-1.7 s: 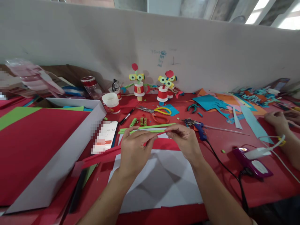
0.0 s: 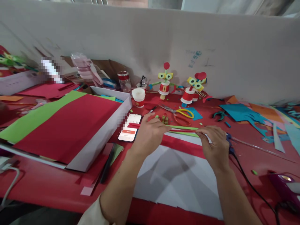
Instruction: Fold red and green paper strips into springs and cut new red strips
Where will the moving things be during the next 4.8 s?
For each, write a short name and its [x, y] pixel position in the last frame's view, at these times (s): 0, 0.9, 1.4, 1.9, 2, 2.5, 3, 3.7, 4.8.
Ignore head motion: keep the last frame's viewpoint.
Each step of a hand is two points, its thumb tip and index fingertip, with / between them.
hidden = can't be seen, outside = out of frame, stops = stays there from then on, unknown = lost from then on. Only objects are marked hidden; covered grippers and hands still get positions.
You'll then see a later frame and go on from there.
red paper strip: [171, 130] [147, 138] [177, 131] [179, 128] [177, 127] [173, 124] [169, 130] [173, 131] [174, 132]
left hand: [163, 128]/[172, 129] [175, 136]/[177, 140] [164, 130]/[167, 134] [156, 123]/[159, 124] [155, 121]/[156, 121] [154, 114]/[144, 103] [179, 129]/[173, 132] [160, 117]/[160, 118] [156, 116]/[158, 118]
right hand: [199, 132]/[196, 133] [188, 138]/[184, 137] [197, 135]/[191, 136] [205, 133]/[199, 134] [205, 133]/[200, 134] [197, 138]/[195, 141] [186, 140]/[183, 141] stops

